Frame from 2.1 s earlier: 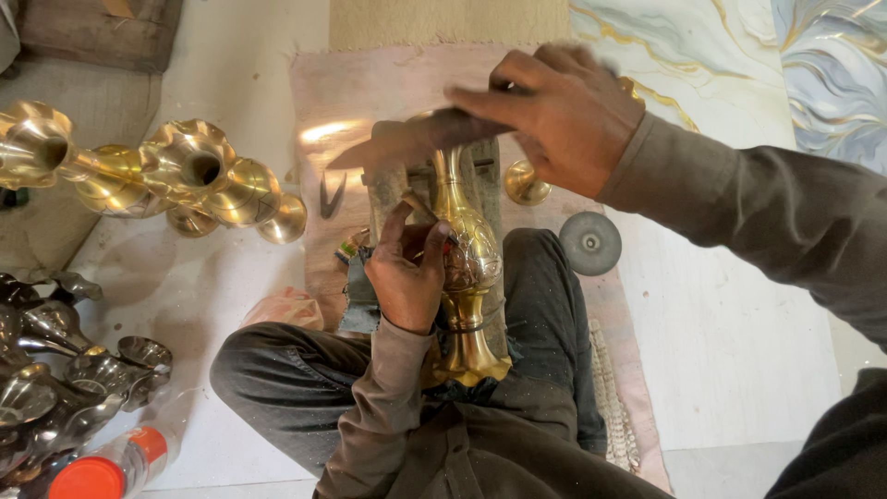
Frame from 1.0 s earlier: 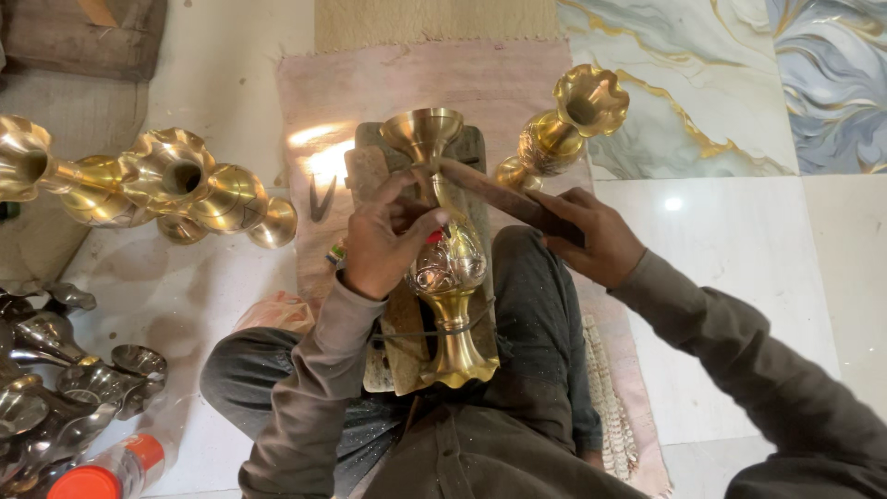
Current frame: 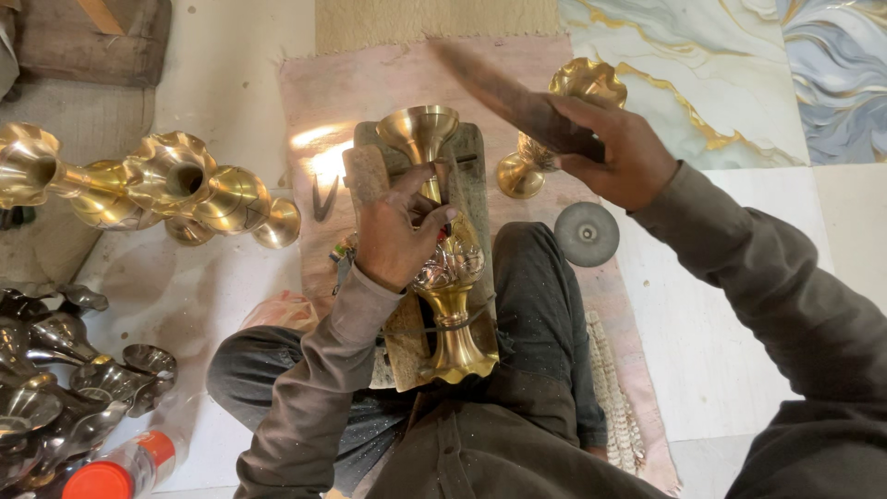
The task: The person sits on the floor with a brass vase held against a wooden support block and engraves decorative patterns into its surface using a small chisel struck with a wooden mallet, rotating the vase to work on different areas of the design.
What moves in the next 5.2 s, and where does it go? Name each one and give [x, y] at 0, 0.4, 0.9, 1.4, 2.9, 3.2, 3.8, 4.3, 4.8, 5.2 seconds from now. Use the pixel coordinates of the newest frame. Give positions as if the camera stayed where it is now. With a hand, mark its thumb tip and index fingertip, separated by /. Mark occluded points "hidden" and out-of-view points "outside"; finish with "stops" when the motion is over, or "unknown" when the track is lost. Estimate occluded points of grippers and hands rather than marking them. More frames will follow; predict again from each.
flat wooden mallet: [516, 103] [517, 111] [526, 95] [515, 134] [536, 112] [542, 99] [519, 146] [528, 135] [526, 145] [539, 109]
left hand: [450, 210]/[436, 167] [453, 208]/[437, 166] [455, 211]/[440, 171] [456, 212]/[440, 170] [458, 214]/[449, 171] stops
right hand: [567, 162]/[531, 108] [572, 158]/[547, 103] [566, 156]/[547, 99] [563, 163]/[549, 104] [565, 166]/[554, 112] [554, 172]/[546, 112] [561, 180]/[544, 124] stops

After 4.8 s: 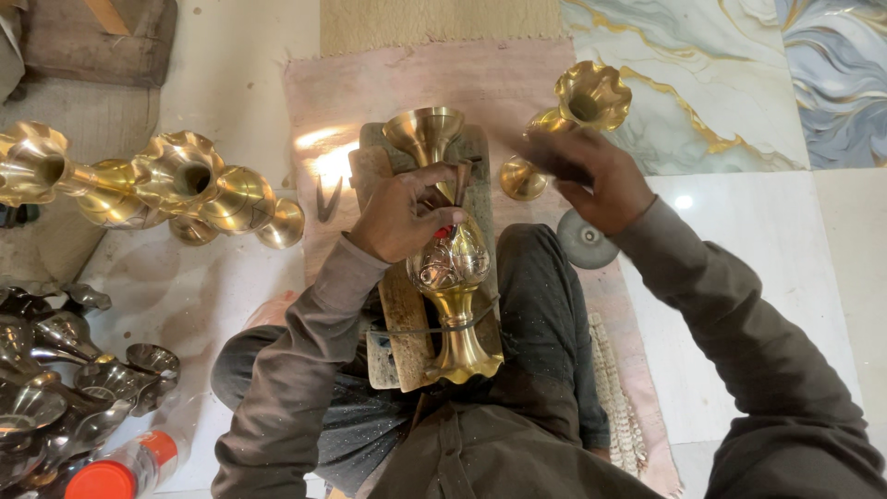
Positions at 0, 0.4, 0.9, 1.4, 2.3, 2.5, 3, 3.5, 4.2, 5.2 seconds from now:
flat wooden mallet: [529, 147] [543, 111] [556, 108] [558, 108] [555, 133] [536, 150] [541, 155] [557, 148] [521, 165] [496, 332]
small metal chisel: [460, 191] [462, 191] [462, 191] [463, 188] [465, 189] [466, 191] [467, 192] [467, 193] [462, 189] [418, 313]
left hand: [466, 215]/[458, 172] [464, 216]/[457, 170] [463, 214]/[459, 175] [464, 212]/[459, 171] [461, 214]/[464, 179] [460, 220]/[467, 176] [460, 219]/[469, 177] [461, 218]/[473, 176] [461, 214]/[473, 178] [436, 310]/[425, 301]
right hand: [557, 182]/[553, 121] [559, 182]/[554, 126] [561, 179]/[565, 123] [564, 181]/[568, 123] [574, 188]/[570, 129] [573, 189]/[566, 132] [570, 195]/[566, 140] [568, 198]/[571, 142] [572, 203]/[557, 154] [488, 379]/[490, 325]

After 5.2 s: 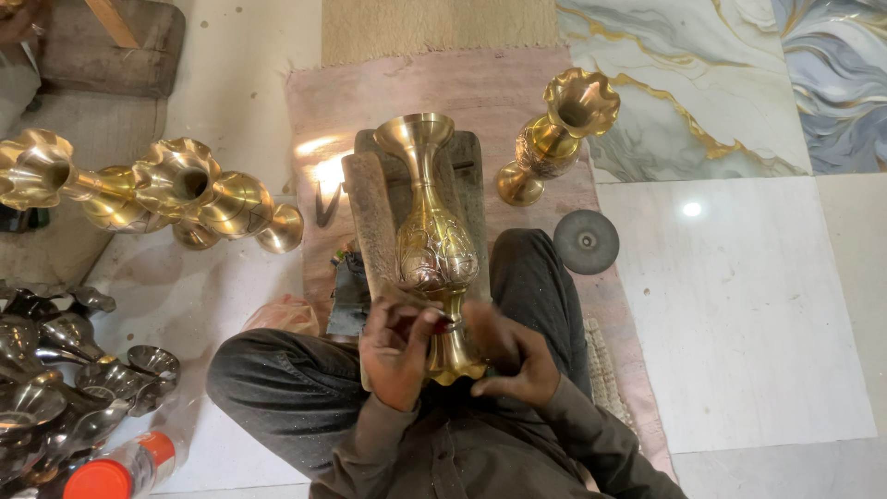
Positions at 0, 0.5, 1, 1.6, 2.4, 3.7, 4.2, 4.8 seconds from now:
flat wooden mallet: [492, 337] [463, 392] [499, 352] [539, 275] [535, 269] [516, 268] stops
small metal chisel: [413, 317] [437, 323] [413, 332] [474, 257] [473, 250] [455, 248] [464, 254] [448, 228]
left hand: [431, 314]/[420, 305] [464, 337]/[454, 306] [433, 337]/[428, 315] [464, 278]/[486, 239] [463, 275]/[484, 225] [451, 271]/[459, 226] [458, 279]/[473, 230] [447, 255]/[451, 206]
right hand: [484, 385]/[486, 330] [489, 378]/[489, 360] [491, 389]/[501, 346] [552, 329]/[564, 269] [570, 310]/[556, 260] [538, 319]/[545, 271] stops

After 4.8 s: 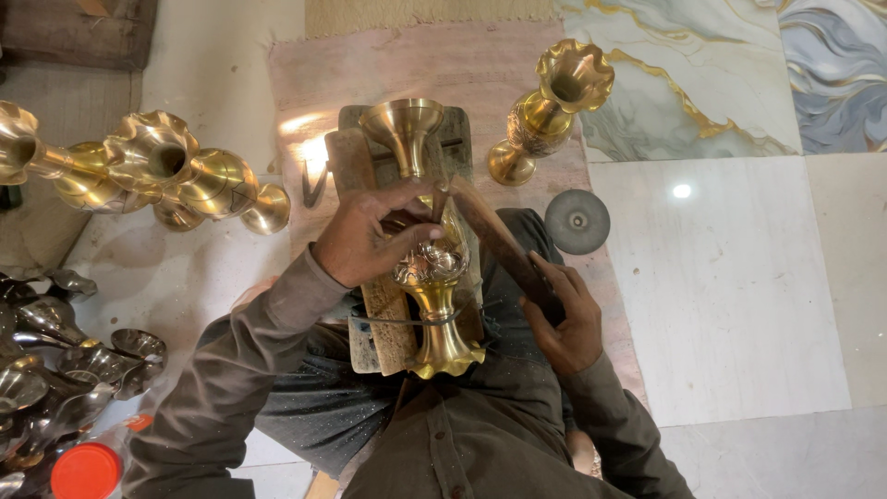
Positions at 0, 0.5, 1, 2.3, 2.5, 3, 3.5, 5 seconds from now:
flat wooden mallet: [506, 249] [498, 258] [500, 237] [518, 178] [521, 170] [511, 184] [491, 187] [489, 192]
small metal chisel: [438, 208] [455, 236] [440, 224] stops
left hand: [437, 236]/[441, 186] [448, 261]/[461, 210] [441, 251]/[442, 203] [445, 246]/[451, 202] [443, 248]/[453, 205] [442, 244]/[449, 200] [445, 248]/[448, 207] [441, 249]/[445, 209]
right hand: [526, 301]/[534, 254] [516, 308]/[524, 262] [540, 282]/[529, 238] [569, 223]/[557, 168] [570, 227]/[565, 170] [562, 225]/[553, 168] [561, 223]/[545, 173] [572, 216]/[538, 173]

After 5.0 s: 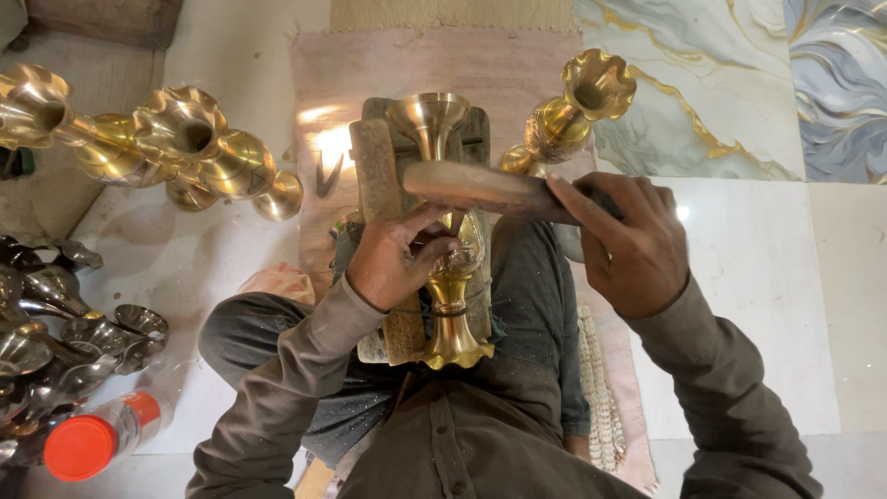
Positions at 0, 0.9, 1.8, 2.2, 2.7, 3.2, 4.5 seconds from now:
flat wooden mallet: [504, 193] [500, 196] [493, 198] [525, 160] [483, 203] [492, 197] [542, 241]
small metal chisel: [455, 226] [454, 226] [451, 229] [450, 226] [451, 232] [448, 229] [479, 237]
left hand: [451, 246]/[459, 207] [454, 244]/[454, 207] [450, 247]/[450, 211] [450, 248]/[452, 212] [447, 249]/[449, 217] [449, 250]/[444, 211] [464, 254]/[496, 220]
right hand: [584, 222]/[555, 177] [582, 222]/[551, 178] [580, 218]/[544, 180] [573, 222]/[557, 165] [571, 226]/[542, 178] [579, 227]/[540, 188] [579, 288]/[595, 241]

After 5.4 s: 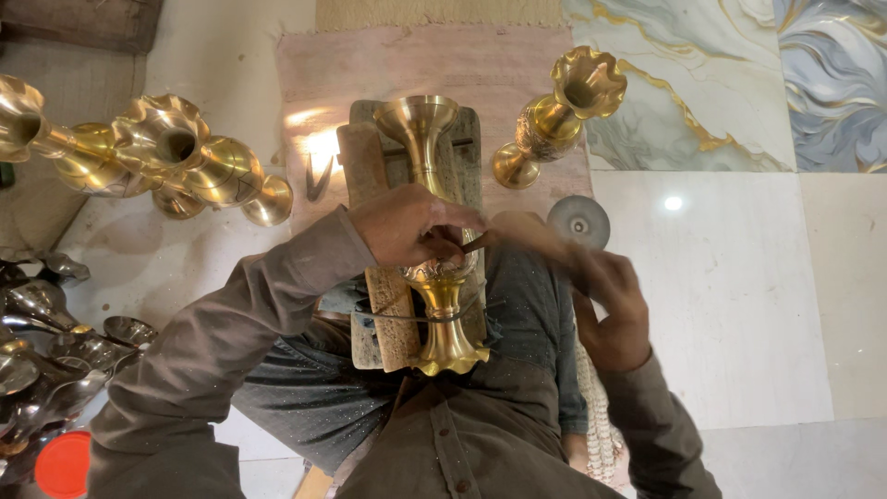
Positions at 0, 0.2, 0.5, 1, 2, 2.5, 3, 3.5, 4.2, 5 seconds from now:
flat wooden mallet: [549, 249] [636, 226] [541, 249] [616, 223] [592, 250] [583, 238] [610, 235] [605, 227] [561, 227] [624, 202]
right hand: [579, 286]/[595, 244] [586, 286]/[608, 240] [582, 291]/[594, 248] [580, 283]/[599, 235] [586, 280]/[609, 233] [587, 275]/[604, 226] [595, 271]/[614, 222] [594, 271]/[616, 220] [597, 273]/[604, 229] [602, 266]/[624, 217]

